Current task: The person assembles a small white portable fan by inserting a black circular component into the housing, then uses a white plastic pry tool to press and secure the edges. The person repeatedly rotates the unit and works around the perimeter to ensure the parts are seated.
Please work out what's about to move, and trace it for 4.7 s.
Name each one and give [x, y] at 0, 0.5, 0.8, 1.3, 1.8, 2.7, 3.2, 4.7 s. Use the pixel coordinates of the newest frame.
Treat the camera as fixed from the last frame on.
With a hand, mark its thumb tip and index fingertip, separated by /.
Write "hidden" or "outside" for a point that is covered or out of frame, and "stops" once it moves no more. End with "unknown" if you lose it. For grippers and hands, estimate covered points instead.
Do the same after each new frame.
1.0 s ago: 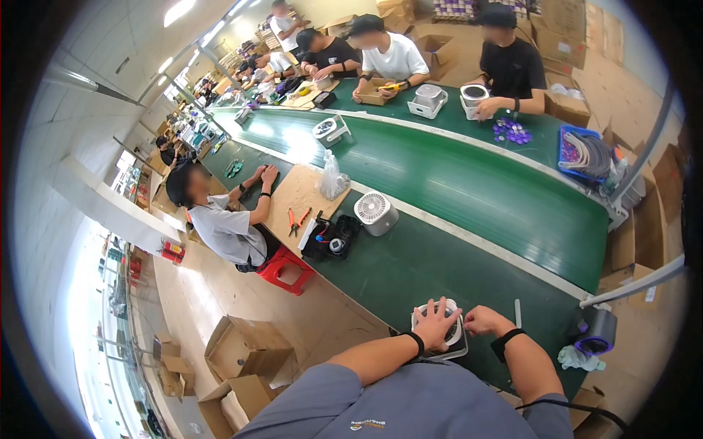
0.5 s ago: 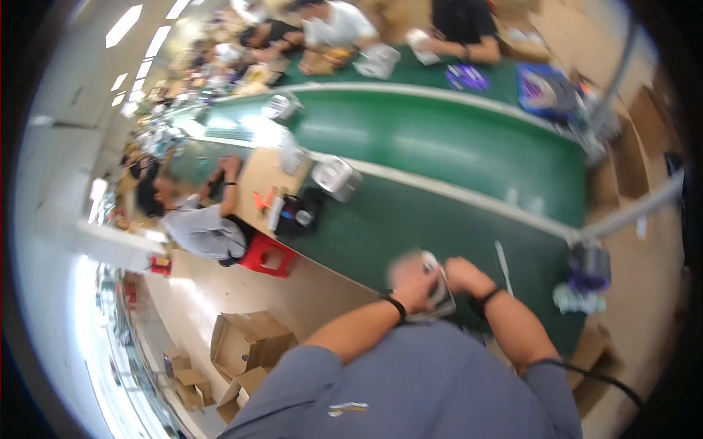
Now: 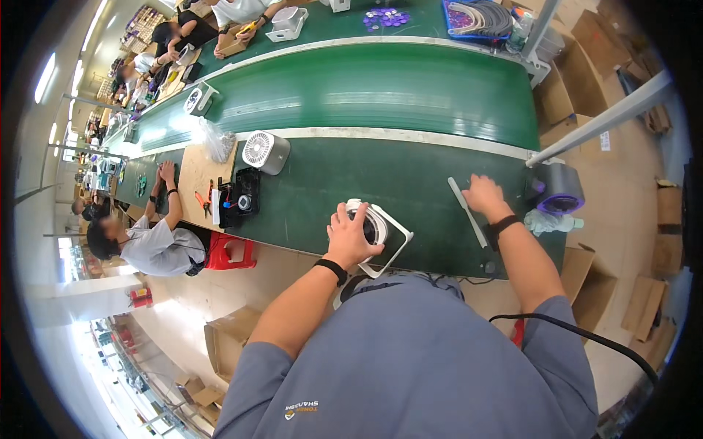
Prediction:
white fan housing with stand: [381, 234] [384, 230] [369, 233] [368, 238] [369, 236] [370, 237] [367, 237] [401, 222]
white cylindrical fan core with black center: [366, 226] [360, 221] [349, 223] [355, 224] [359, 223] [359, 225] [354, 226] [378, 210]
white plastic pry tool: [467, 211] [467, 211] [461, 202] [418, 213] [408, 216] [409, 217] [406, 219] hidden
left hand: [377, 248]/[363, 205] [377, 237]/[348, 198] [367, 239]/[343, 200] [369, 243]/[356, 202] [369, 243]/[356, 202] [371, 248]/[359, 203] [366, 247]/[358, 205] [390, 236]/[378, 176]
right hand: [465, 189]/[471, 181] [391, 238]/[406, 203] [468, 220]/[472, 203] [441, 225]/[441, 228] [431, 221]/[431, 222] [427, 223]/[425, 224] [419, 227]/[415, 227] [427, 190]/[423, 185]

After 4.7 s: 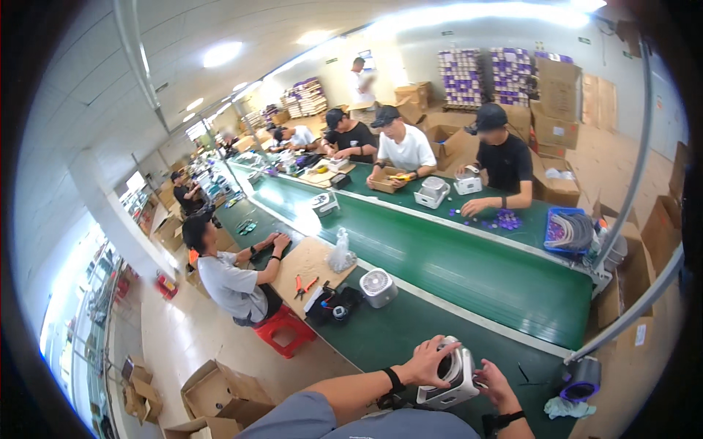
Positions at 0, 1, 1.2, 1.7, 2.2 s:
white fan housing with stand: [456, 380] [476, 373] [477, 374] [489, 378] [489, 377]
white cylindrical fan core with black center: [447, 364] [454, 370] [455, 370] [451, 371] [412, 347]
left hand: [445, 385]/[459, 342] [451, 400]/[472, 355] [445, 402]/[475, 357] [427, 405]/[457, 357] [393, 339]/[402, 316]
right hand: [484, 364]/[481, 361] [496, 367]/[472, 358] [494, 372]/[474, 362] [513, 381]/[504, 358] [530, 378]/[507, 369]

